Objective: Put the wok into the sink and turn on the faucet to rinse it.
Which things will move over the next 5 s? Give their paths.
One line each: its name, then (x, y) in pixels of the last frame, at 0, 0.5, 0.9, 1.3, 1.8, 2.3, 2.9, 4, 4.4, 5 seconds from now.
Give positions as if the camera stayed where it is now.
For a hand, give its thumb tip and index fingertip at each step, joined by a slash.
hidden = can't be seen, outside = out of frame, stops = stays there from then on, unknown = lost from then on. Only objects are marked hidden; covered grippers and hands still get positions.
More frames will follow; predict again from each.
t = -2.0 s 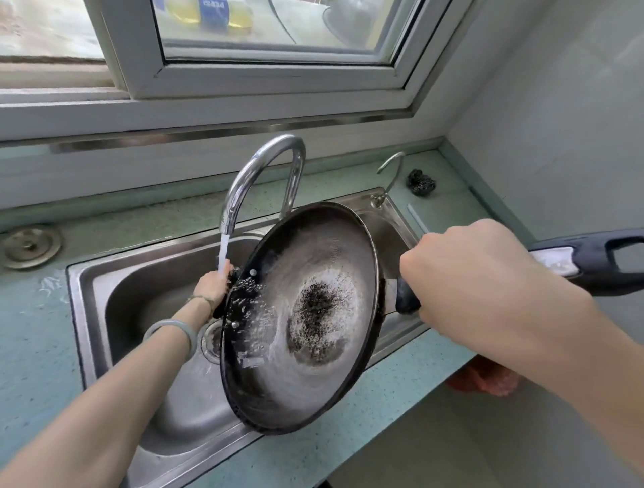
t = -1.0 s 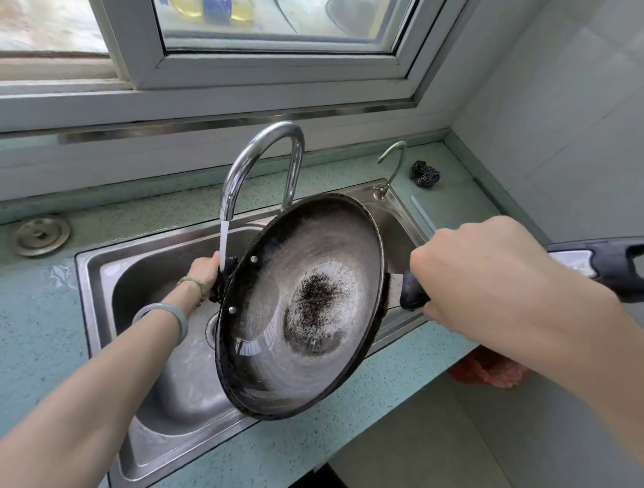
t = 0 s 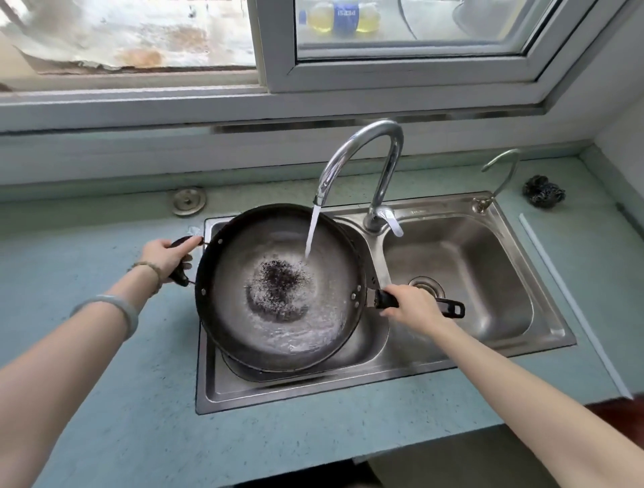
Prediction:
black wok with two handles: (281, 288) (246, 264) (223, 256) (204, 234) (223, 224) (252, 224) (267, 233) (245, 252) (297, 291) (304, 308)
left hand: (200, 238)/(189, 251) (162, 180)/(139, 204) (134, 144)/(108, 161) (122, 86)/(87, 93) (164, 85)/(124, 87) (224, 98)/(186, 94) (253, 130)/(215, 116) (118, 169)/(126, 194) (203, 219)/(202, 224) (205, 284)/(218, 265)
right hand: (380, 313)/(385, 296) (353, 293)/(358, 280) (333, 296)/(339, 280) (305, 294)/(308, 276) (306, 267)/(299, 263) (308, 262)/(309, 257) (310, 277)/(310, 273) (368, 266)/(368, 255) (419, 306)/(427, 299) (399, 353)/(405, 341)

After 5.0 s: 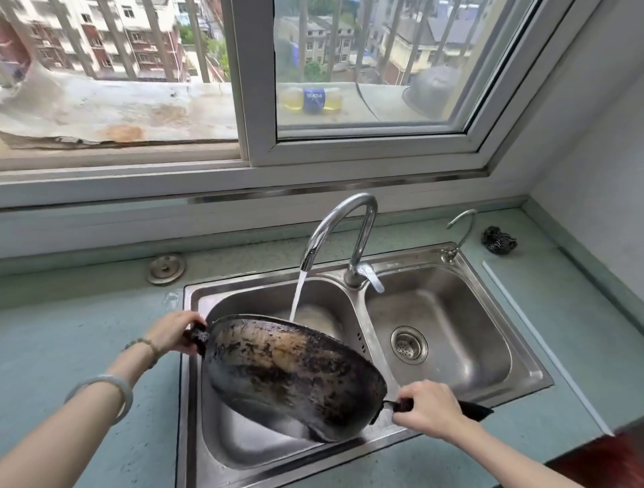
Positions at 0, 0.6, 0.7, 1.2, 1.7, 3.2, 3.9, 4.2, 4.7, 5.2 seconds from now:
black wok with two handles: (294, 375) (297, 362) (296, 356) (292, 336) (299, 335) (298, 329) (318, 336) (314, 335) (280, 329) (284, 346)
left hand: (185, 358)/(199, 336) (205, 304)/(206, 326) (204, 304)/(208, 318) (199, 290)/(209, 301) (194, 309)/(194, 311) (210, 292)/(211, 309) (226, 295)/(238, 314) (232, 293)/(236, 315) (198, 283)/(196, 303) (195, 312)/(195, 326)
right hand: (396, 416)/(398, 401) (394, 407)/(411, 402) (391, 401)/(408, 398) (382, 374)/(396, 369) (394, 355)/(393, 350) (394, 351)/(392, 344) (416, 354)/(415, 346) (414, 358)/(414, 352) (375, 359)/(375, 352) (381, 370)/(385, 364)

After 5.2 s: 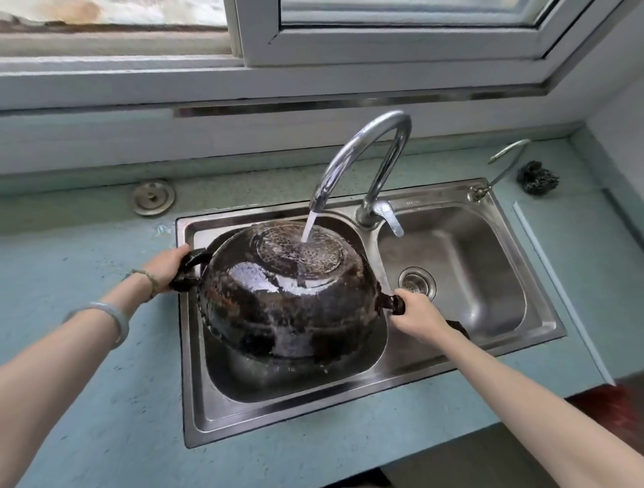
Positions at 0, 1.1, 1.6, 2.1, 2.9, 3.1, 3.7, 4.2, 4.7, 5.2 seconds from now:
black wok with two handles: (289, 290) (302, 245) (303, 251) (308, 280) (293, 278) (295, 280) (310, 267) (305, 292) (317, 283) (301, 283)
left hand: (190, 250)/(191, 265) (202, 240)/(207, 244) (201, 248)/(206, 249) (212, 228)/(218, 248) (199, 202)/(196, 234) (200, 212)/(198, 243) (209, 219)/(214, 242) (202, 235)/(210, 264) (211, 240)/(224, 268) (193, 218)/(202, 240)
right hand: (391, 317)/(397, 312) (385, 287)/(396, 296) (402, 277)/(409, 275) (416, 284)/(423, 279) (379, 308)/(386, 302) (385, 304)/(391, 300) (418, 290)/(413, 281) (404, 313)/(399, 304) (433, 288)/(425, 280) (400, 316)/(398, 306)

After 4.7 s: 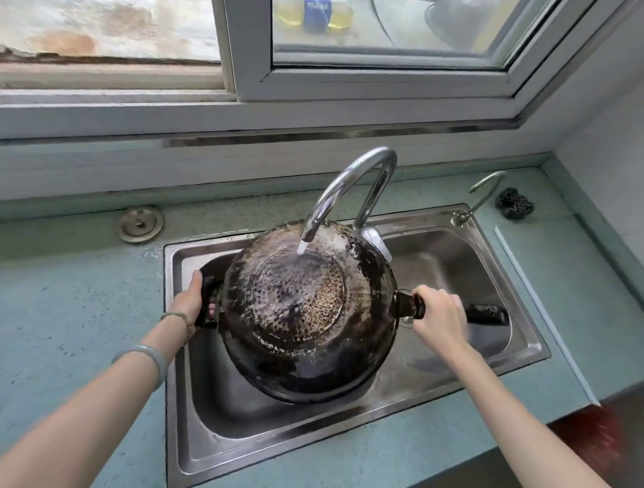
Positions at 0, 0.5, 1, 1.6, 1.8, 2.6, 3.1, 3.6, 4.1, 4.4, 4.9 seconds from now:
black wok with two handles: (308, 310) (291, 309) (294, 314) (297, 309) (289, 317) (275, 325) (276, 326) (276, 326) (275, 326) (278, 325) (277, 331)
left hand: (200, 267)/(212, 295) (182, 246)/(191, 268) (176, 293)/(188, 293) (193, 285)/(182, 283) (194, 266)/(183, 266) (198, 270)/(175, 262) (199, 271)/(176, 267) (200, 272)/(176, 268) (201, 265)/(178, 265) (200, 265)/(178, 267) (185, 276)/(174, 292)
right hand: (422, 313)/(414, 305) (391, 341)/(389, 331) (396, 335)/(394, 324) (389, 365)/(397, 353) (384, 363)/(387, 354) (368, 371)/(369, 353) (383, 284)/(396, 246) (374, 305)/(389, 259) (363, 380)/(384, 359) (378, 372)/(385, 356) (415, 347)/(423, 335)

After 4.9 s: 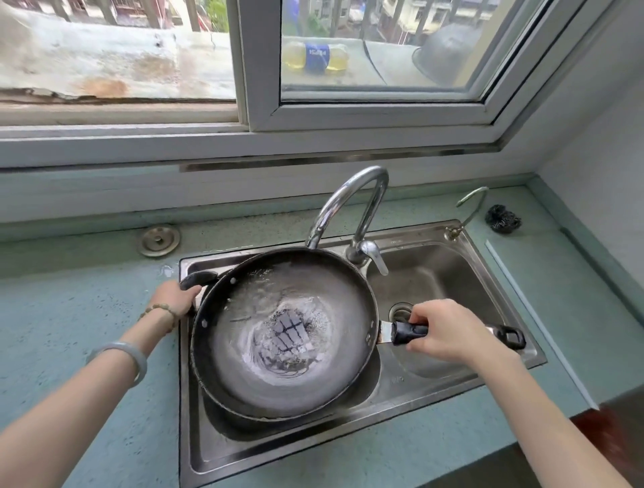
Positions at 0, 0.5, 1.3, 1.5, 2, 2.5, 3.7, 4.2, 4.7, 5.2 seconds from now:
black wok with two handles: (285, 334) (283, 328) (296, 317) (294, 326) (300, 321) (302, 296) (322, 283) (326, 273) (322, 297) (317, 298)
left hand: (199, 287)/(188, 302) (198, 256)/(179, 257) (189, 315)/(180, 292) (184, 333)/(183, 304) (191, 338)/(179, 318) (179, 322)/(159, 299) (149, 337)/(97, 320) (135, 330)/(70, 319) (157, 359)/(110, 349) (155, 358)/(112, 347)
right hand: (411, 343)/(418, 332) (390, 380)/(397, 365) (412, 354)/(408, 335) (400, 373)/(402, 354) (404, 368)/(409, 360) (439, 350)/(429, 336) (487, 328)/(488, 312) (501, 318)/(502, 301) (480, 328)/(477, 313) (469, 332)/(464, 315)

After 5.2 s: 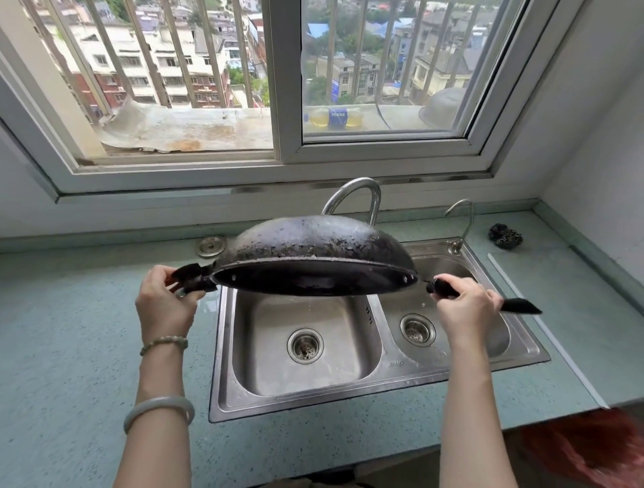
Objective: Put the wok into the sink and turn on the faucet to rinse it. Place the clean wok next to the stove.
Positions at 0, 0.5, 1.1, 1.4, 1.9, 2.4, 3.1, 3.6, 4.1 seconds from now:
black wok with two handles: (315, 257) (311, 257) (313, 261) (310, 274) (303, 269) (323, 296) outside hidden hidden
left hand: (205, 289)/(182, 274) (206, 287)/(186, 273) (211, 295)/(192, 279) (211, 304)/(192, 289) (193, 280)/(192, 252) (227, 235)/(233, 222) (493, 349)/(506, 342) outside unknown
right hand: (440, 295)/(434, 280) (433, 293)/(428, 280) (440, 294)/(431, 282) (430, 309)/(420, 297) (423, 303)/(413, 291) (454, 345)/(445, 334) outside unknown

